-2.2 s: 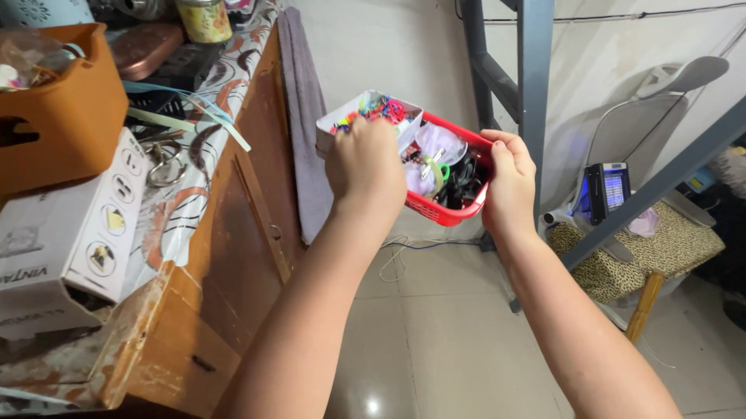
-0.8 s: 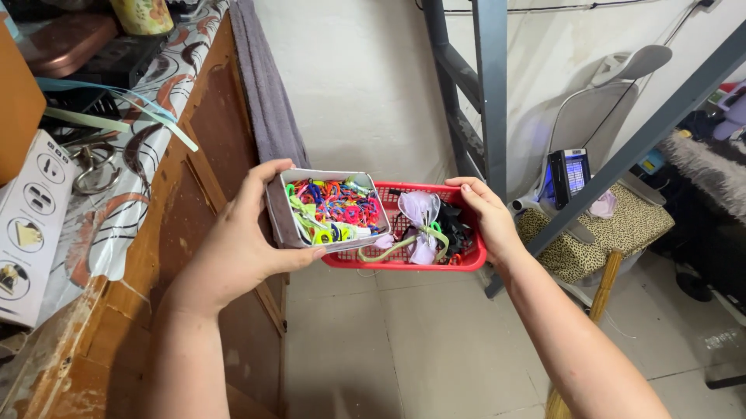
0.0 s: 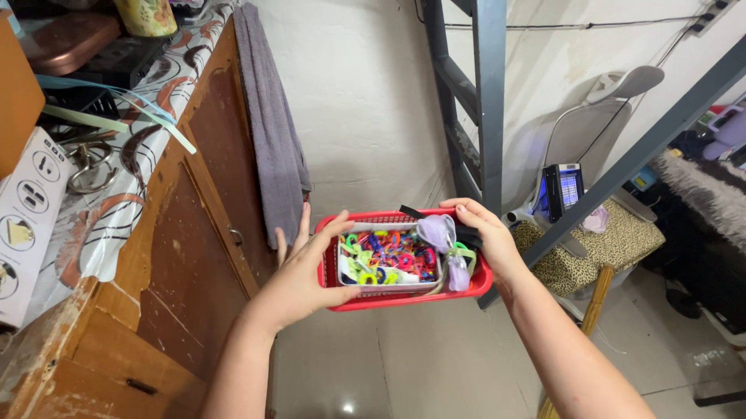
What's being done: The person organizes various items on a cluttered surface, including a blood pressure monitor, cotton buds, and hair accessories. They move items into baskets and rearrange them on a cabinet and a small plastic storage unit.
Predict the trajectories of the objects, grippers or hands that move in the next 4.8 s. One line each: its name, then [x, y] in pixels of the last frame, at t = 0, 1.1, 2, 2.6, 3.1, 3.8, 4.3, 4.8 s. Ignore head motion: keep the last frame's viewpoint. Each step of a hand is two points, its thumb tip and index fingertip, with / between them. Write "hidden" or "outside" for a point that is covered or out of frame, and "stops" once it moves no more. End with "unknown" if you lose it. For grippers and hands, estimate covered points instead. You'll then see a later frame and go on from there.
red plastic basket: [403, 258] [300, 259] [185, 242] [317, 231] [486, 317] [734, 405] outside outside
white box of colorful hair ties: [388, 258] [287, 268] [138, 264] [300, 234] [472, 313] [721, 402] outside outside
orange plastic basket: [16, 93] [16, 93] outside [401, 156] outside outside outside outside
left hand: [358, 296]/[349, 223] [256, 261]/[273, 248] [185, 234]/[203, 216] [278, 233]/[296, 227] [422, 297]/[432, 298] [620, 384]/[621, 380] [684, 363]/[684, 361] [696, 312]/[697, 307]
right hand: [459, 208]/[443, 207] [382, 263]/[360, 232] outside [429, 191]/[436, 187] outside outside outside outside

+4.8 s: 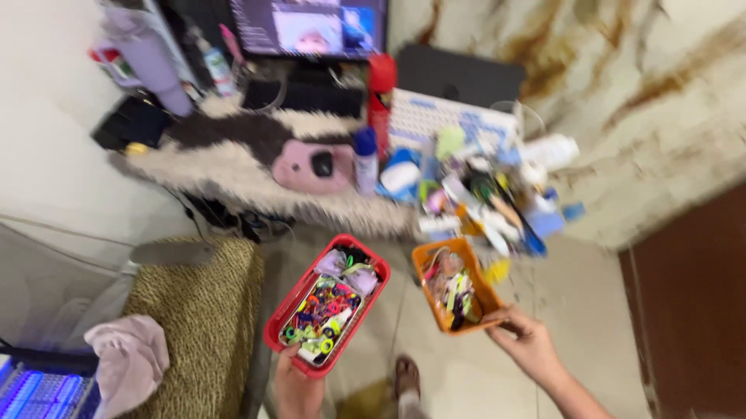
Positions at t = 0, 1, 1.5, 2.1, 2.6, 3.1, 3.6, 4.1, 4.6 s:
red plastic basket: [328, 305] [216, 208] [210, 199] [228, 145] hidden hidden hidden hidden hidden
white box of colorful hair ties: [321, 318] [217, 218] [211, 208] [227, 153] hidden hidden hidden hidden hidden
orange plastic basket: [456, 285] [284, 181] [260, 194] [273, 142] hidden hidden hidden hidden hidden
left hand: [295, 346]/[296, 325] [203, 258]/[212, 245] [205, 240]/[208, 253] [186, 288]/[200, 295] outside outside outside unknown
right hand: [490, 335]/[487, 325] [307, 210]/[306, 205] [275, 230]/[278, 224] [280, 216]/[261, 178] [246, 345]/[212, 343] outside outside unknown

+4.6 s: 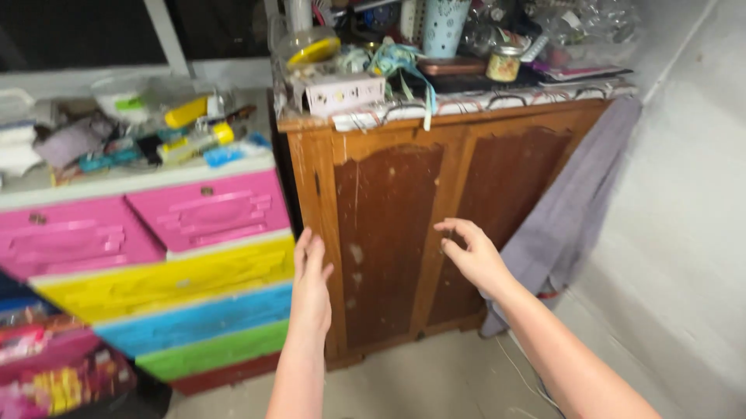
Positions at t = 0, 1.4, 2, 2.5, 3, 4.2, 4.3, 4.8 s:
bunch of metal rings: hidden [396, 100] [370, 93] [373, 103] [369, 87] [394, 64] stops
clear glass jar with green label: [484, 35] [484, 35] [484, 35] [484, 35] [484, 35] [484, 35] [484, 35] [513, 14]
left hand: [312, 243]/[308, 230] [376, 113]/[383, 96] [363, 94]/[361, 94] [361, 111]/[367, 93] [371, 102]/[361, 69] [390, 62]/[398, 77] [391, 62]/[397, 80] [389, 63]/[395, 83]
right hand: [443, 242]/[438, 227] [401, 96]/[397, 85] [382, 94]/[383, 85] [373, 115]/[373, 95] [377, 89]/[379, 72] [495, 39]/[492, 0] [492, 52]/[496, 7] [511, 8]/[539, 4]

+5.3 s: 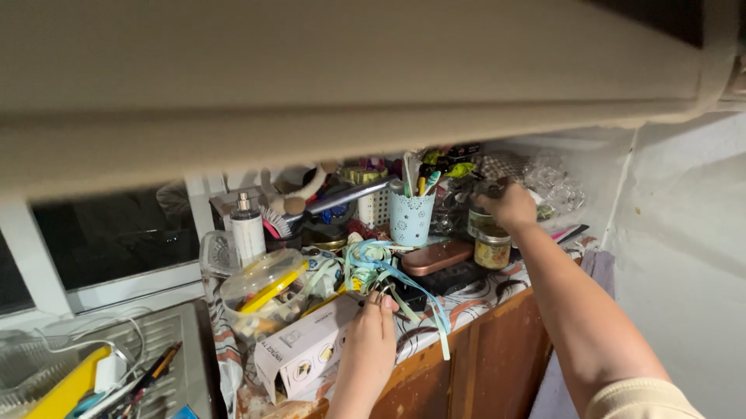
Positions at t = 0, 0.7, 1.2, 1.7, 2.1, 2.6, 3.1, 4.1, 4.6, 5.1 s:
bunch of metal rings: [380, 292] [382, 297] [349, 322] [349, 314] [354, 341] [368, 328] [400, 211] hidden hidden hidden
clear glass jar with green label: [486, 214] [442, 229] [426, 294] [398, 287] [393, 278] stops
small yellow jar with metal lid: [492, 248] [492, 248] [492, 248] [492, 248] [492, 248] [492, 248] [492, 248] [492, 248] [484, 253] [461, 314]
left hand: [383, 297]/[391, 311] [382, 310]/[387, 306] [351, 329]/[347, 320] [352, 328]/[353, 332] [360, 337]/[360, 332] [370, 344]/[376, 346] [363, 330]/[368, 317] [355, 325]/[361, 318] [358, 331]/[362, 325] [449, 386]/[414, 317]
right hand: [476, 199]/[499, 190] [469, 184]/[476, 175] [433, 259]/[440, 236] [387, 265]/[410, 236] [372, 354]/[356, 326] [382, 332]/[363, 315] [411, 206]/[416, 207] [427, 282]/[419, 264] [474, 258]/[488, 236] [453, 340]/[469, 283]

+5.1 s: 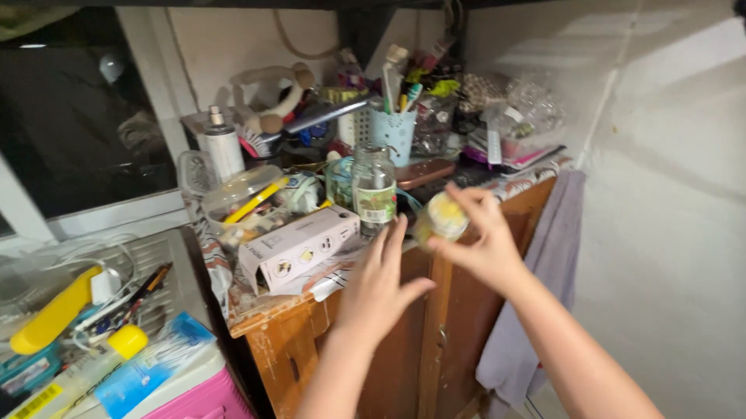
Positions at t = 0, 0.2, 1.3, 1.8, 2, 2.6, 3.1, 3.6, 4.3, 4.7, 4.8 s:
small yellow jar with metal lid: [442, 220] [436, 270] [457, 327] [447, 328] [452, 333] [518, 354] outside outside hidden hidden hidden
left hand: [429, 280]/[397, 221] [451, 290]/[419, 256] [458, 361]/[441, 305] [444, 359]/[429, 301] [448, 367]/[435, 320] [512, 392]/[509, 331] outside outside unknown
right hand: [434, 244]/[451, 191] [436, 293]/[434, 246] [463, 348]/[455, 302] [448, 350]/[445, 283] [461, 345]/[451, 302] [546, 388]/[526, 336] outside/[696, 403] outside unknown

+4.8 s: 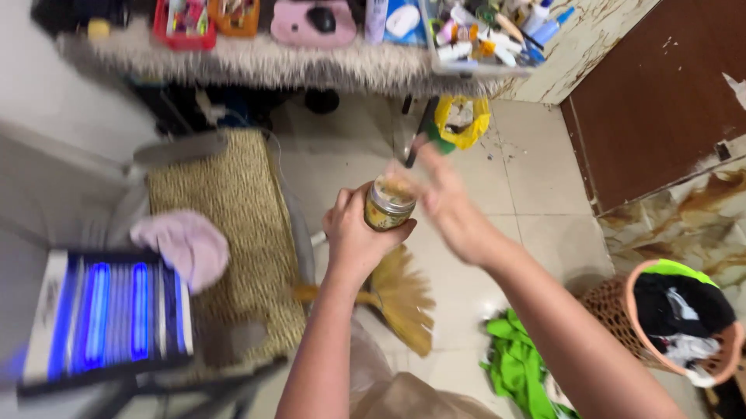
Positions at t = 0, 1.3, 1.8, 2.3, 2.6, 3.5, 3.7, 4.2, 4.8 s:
left hand: [412, 227]/[379, 185] [465, 154]/[438, 122] [557, 199]/[572, 226] outside outside unknown
right hand: [425, 197]/[395, 176] [516, 213]/[502, 204] [588, 208]/[602, 200] outside outside unknown

